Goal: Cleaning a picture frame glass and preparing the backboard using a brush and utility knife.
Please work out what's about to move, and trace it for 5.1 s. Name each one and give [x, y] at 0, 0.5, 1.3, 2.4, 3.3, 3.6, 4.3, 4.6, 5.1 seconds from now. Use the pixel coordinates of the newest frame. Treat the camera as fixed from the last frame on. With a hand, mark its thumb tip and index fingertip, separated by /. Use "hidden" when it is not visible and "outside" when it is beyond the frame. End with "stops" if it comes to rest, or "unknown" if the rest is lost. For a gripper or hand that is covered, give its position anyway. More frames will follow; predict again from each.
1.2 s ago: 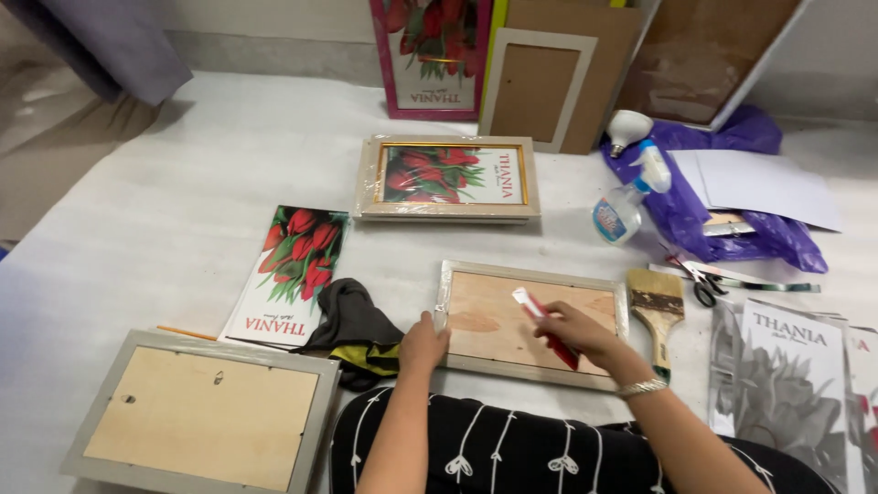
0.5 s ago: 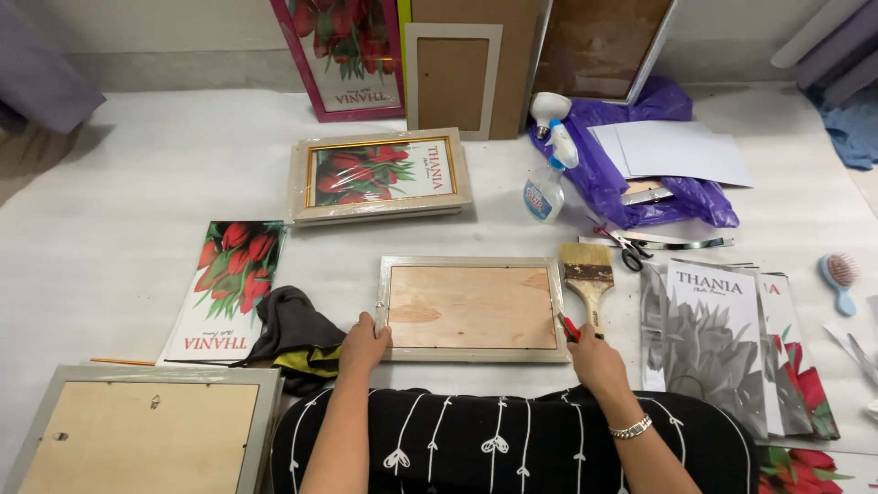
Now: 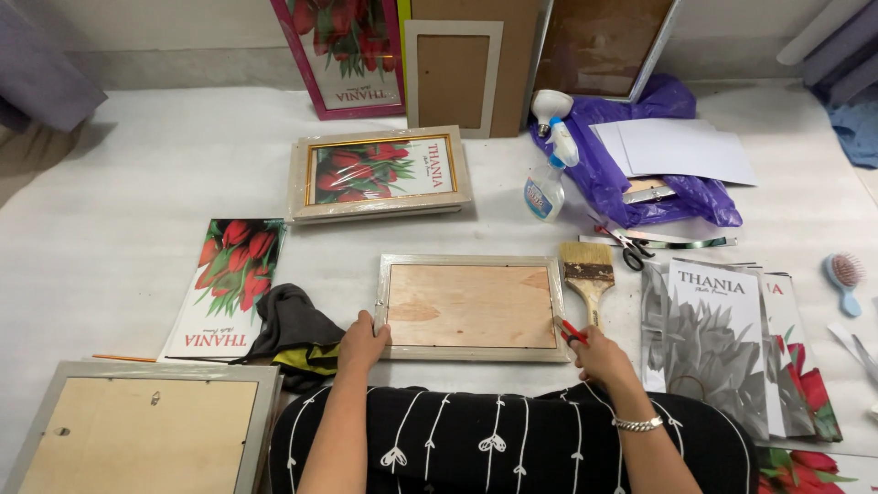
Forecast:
red utility knife: [575, 332] [573, 337] [575, 326] [586, 315] [523, 220] [520, 221] [600, 312] [567, 328] [573, 336]
plywood backboard: [471, 306] [471, 306] [473, 301] [487, 290] [451, 213] [449, 217] [442, 214] stops
left hand: [387, 327]/[372, 329] [409, 331]/[375, 311] [415, 353]/[378, 301] [405, 314]/[378, 295] [370, 238]/[364, 226] [374, 250]/[366, 234] [383, 318]/[364, 294] [381, 344]/[374, 312] [396, 345]/[376, 317]
right hand: [572, 347]/[578, 340] [581, 320]/[583, 335] [566, 308]/[578, 330] [565, 307]/[582, 303] [517, 239]/[531, 218] [520, 248]/[526, 217] [585, 315]/[599, 306] [552, 330]/[560, 319] [551, 335]/[561, 318]

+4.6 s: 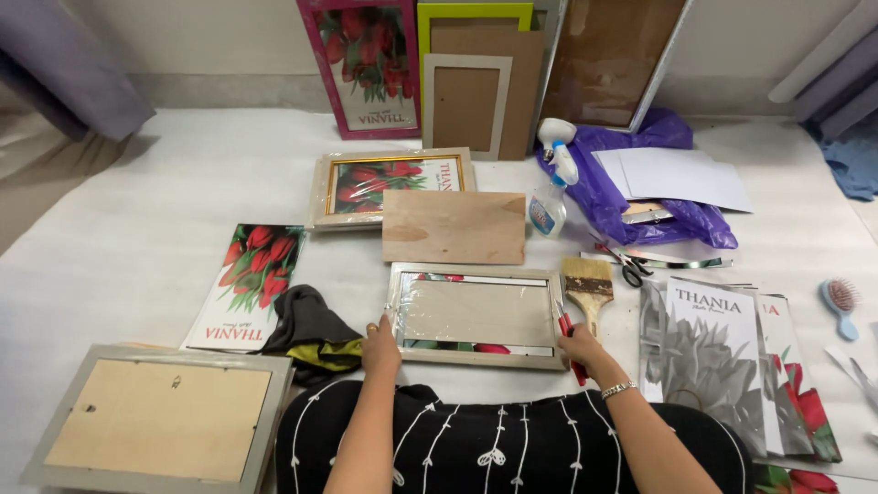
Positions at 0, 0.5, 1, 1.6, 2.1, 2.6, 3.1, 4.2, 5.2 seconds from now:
red utility knife: [571, 340] [575, 344] [598, 323] [613, 331] stops
clear plastic film: [475, 314] [475, 314] [475, 314] [475, 314] [473, 314] [451, 309] [327, 278] [342, 301] [342, 301]
left hand: [389, 350]/[384, 318] [404, 353]/[386, 325] [408, 341]/[379, 323] [420, 334]/[386, 314] [417, 331]/[384, 316] [468, 319]/[462, 281] [352, 297]/[322, 276] [424, 331]/[412, 315] [418, 339]/[410, 318]
right hand: [557, 345]/[565, 334] [555, 346]/[565, 332] [583, 325]/[605, 317] [575, 320]/[578, 305] [526, 335]/[525, 327] [471, 323]/[471, 320] [541, 326]/[540, 321] [550, 340]/[550, 336] [554, 328]/[552, 329]

